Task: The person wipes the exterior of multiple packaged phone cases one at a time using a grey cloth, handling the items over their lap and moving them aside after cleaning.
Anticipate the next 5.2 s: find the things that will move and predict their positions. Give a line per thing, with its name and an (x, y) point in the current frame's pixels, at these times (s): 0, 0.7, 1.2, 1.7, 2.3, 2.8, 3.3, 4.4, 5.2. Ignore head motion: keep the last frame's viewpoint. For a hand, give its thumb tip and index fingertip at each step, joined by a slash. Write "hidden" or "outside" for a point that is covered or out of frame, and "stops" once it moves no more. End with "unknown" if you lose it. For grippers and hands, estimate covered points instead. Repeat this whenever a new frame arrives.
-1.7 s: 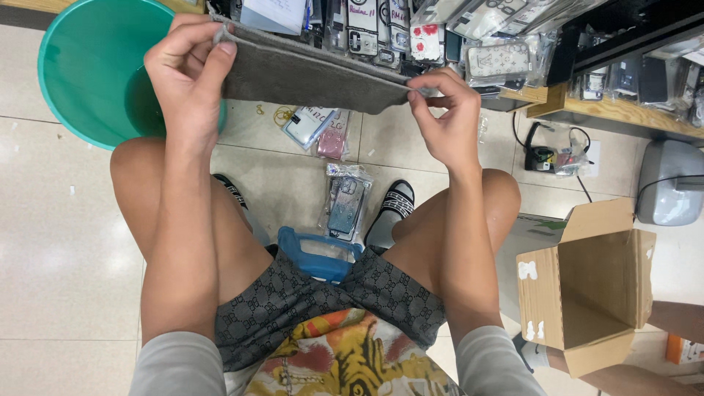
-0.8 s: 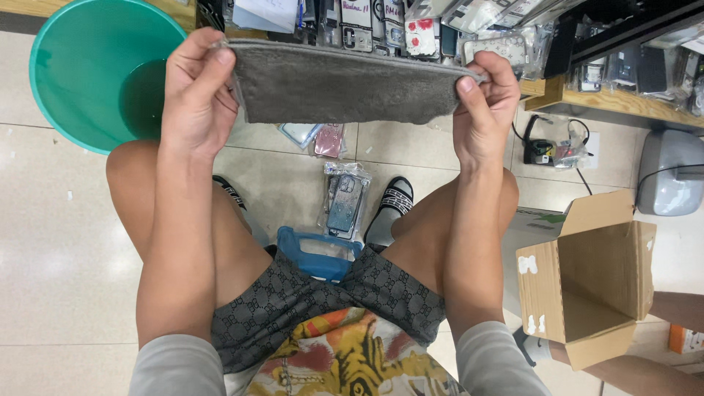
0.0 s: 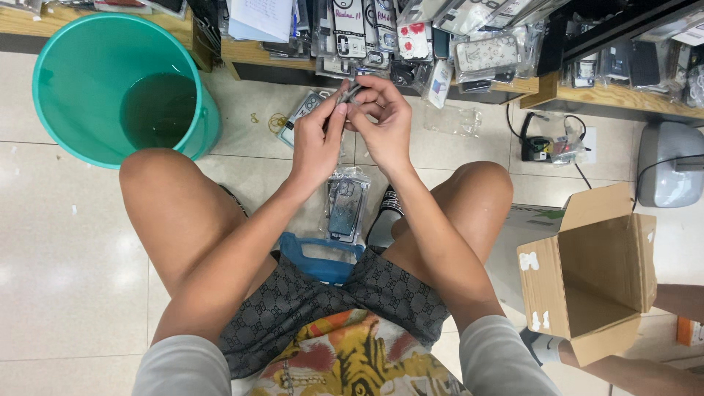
grey cloth: (349, 96) (346, 106) (331, 101) (341, 98) (369, 102) (402, 89) (522, 82) (517, 86) (322, 89)
boxed blue-edged phone case marked Mi 12C: (300, 116) (300, 116) (300, 116) (300, 116) (300, 116) (300, 116) (327, 109) (315, 124) (314, 74)
left hand: (337, 103)/(346, 81) (343, 104)/(347, 74) (287, 65)/(302, 57) (321, 79)/(286, 35) (359, 119)/(339, 57) (375, 161)/(378, 96) (330, 109)/(325, 99) (327, 143)/(291, 119) (319, 127)/(327, 91)
right hand: (347, 107)/(359, 80) (370, 97)/(364, 75) (362, 92)/(350, 94) (374, 82)/(374, 75) (386, 96)/(352, 78) (425, 88)/(391, 82) (560, 93)/(533, 61) (555, 95)/(531, 63) (349, 116)/(335, 50)

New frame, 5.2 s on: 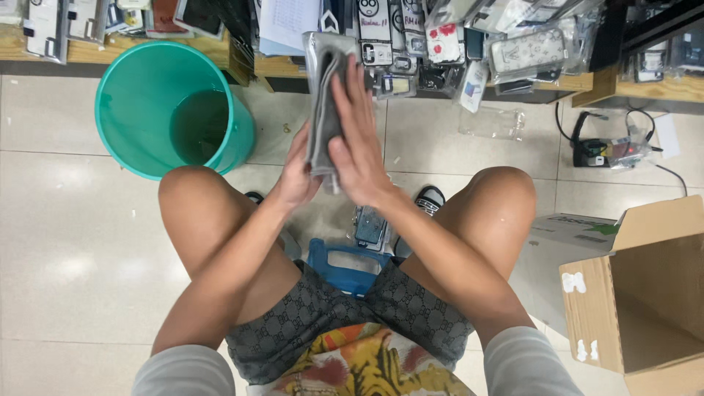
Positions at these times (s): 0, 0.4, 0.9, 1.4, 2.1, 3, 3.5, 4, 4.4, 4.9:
grey cloth: (329, 112) (342, 100) (339, 126) (313, 146) (379, 82) (352, 114) (382, 95) (353, 117) (340, 131) (335, 134)
boxed blue-edged phone case marked Mi 12C: (319, 99) (333, 120) (352, 98) (331, 90) (351, 111) (326, 95) (348, 114) (333, 104) (317, 95) (300, 89)
left hand: (333, 146)/(344, 108) (321, 128)/(355, 113) (326, 124)/(350, 94) (304, 109)/(336, 91) (336, 124)/(355, 94) (329, 122)/(297, 60) (367, 122)/(321, 70) (335, 97)/(302, 69) (316, 83)/(282, 62) (310, 82)/(265, 60)
right hand: (355, 138)/(343, 73) (330, 129)/(347, 71) (324, 152)/(324, 99) (300, 183)/(302, 130) (381, 99)/(408, 61) (364, 118)/(361, 83) (377, 104)/(397, 70) (351, 122)/(361, 80) (340, 138)/(342, 100) (336, 139)/(342, 100)

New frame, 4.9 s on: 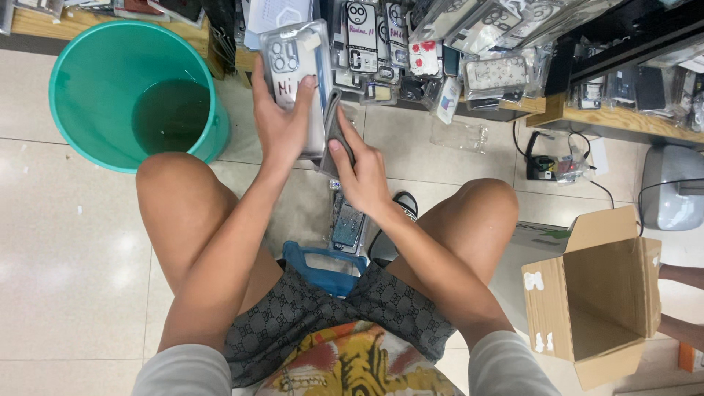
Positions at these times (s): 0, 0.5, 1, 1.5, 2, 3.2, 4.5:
grey cloth: (334, 137) (361, 107) (354, 130) (339, 147) (320, 159) (322, 126) (366, 116)
boxed blue-edged phone case marked Mi 12C: (299, 90) (333, 116) (301, 78) (280, 80) (262, 78) (315, 89) (336, 132)
left hand: (311, 84)/(263, 59) (344, 115)/(304, 76) (278, 66)/(281, 57) (281, 81)/(288, 67) (253, 120)/(261, 45) (269, 89)/(336, 68) (355, 137)/(360, 94)
right hand: (337, 142)/(343, 105) (363, 117)/(380, 82) (348, 126)/(356, 95) (354, 122)/(336, 123) (339, 141)/(320, 135) (325, 156)/(306, 120) (360, 129)/(368, 83)

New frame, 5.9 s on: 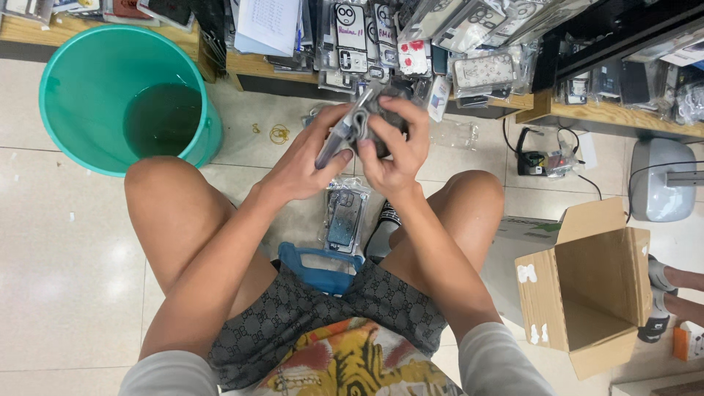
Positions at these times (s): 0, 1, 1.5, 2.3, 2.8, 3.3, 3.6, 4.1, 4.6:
grey cloth: (382, 116) (400, 100) (420, 112) (389, 123) stops
boxed blue-edged phone case marked Mi 12C: (341, 132) (352, 146) (341, 122) (318, 123) stops
left hand: (351, 153)/(355, 106) (356, 174)/(363, 131) (339, 161)/(360, 111) (332, 134)/(368, 113) (347, 148)/(366, 112) (338, 158)/(365, 107) (341, 139)/(369, 112) (335, 154)/(373, 117) (337, 148)/(369, 113)
right hand: (367, 135)/(367, 117) (405, 113)/(386, 94) (444, 92)/(423, 73) (395, 99)/(406, 131) (390, 103)/(400, 128) (384, 104)/(399, 127) (390, 100)/(391, 122) (394, 97)/(397, 125) (388, 99)/(395, 122)

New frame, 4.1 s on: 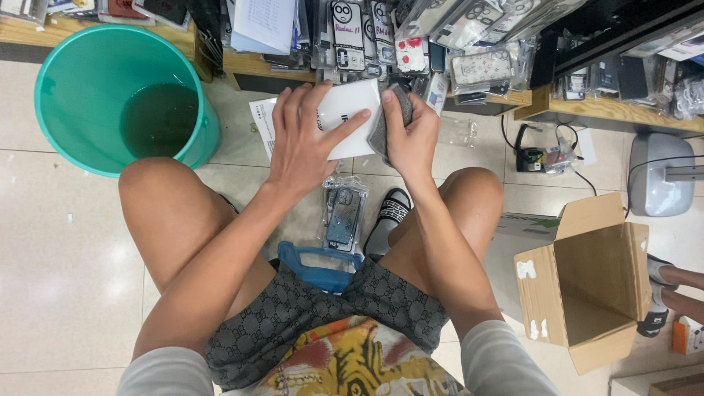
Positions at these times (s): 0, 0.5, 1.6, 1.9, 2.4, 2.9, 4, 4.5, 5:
grey cloth: (389, 121) (388, 123) (413, 115) (430, 102) (381, 125) (380, 135) (369, 142) (395, 118) (393, 143)
boxed blue-edged phone case marked Mi 12C: (319, 122) (317, 122) (336, 113) (352, 116) (339, 148) (342, 167) (333, 128) (357, 161) (280, 88)
left hand: (332, 151)/(369, 113) (334, 145)/(364, 109) (353, 131)/(353, 101) (359, 141)/(353, 110) (349, 149)/(332, 154) (356, 147)/(352, 138) (330, 102)/(321, 85) (358, 134)/(338, 100) (252, 63)/(236, 50)
right hand: (390, 93)/(393, 121) (383, 95)/(391, 118) (446, 84)/(414, 91) (461, 81)/(444, 48) (373, 113)/(374, 89) (371, 111)/(388, 129) (390, 120)/(355, 127) (408, 112)/(389, 112) (405, 125)/(375, 125)

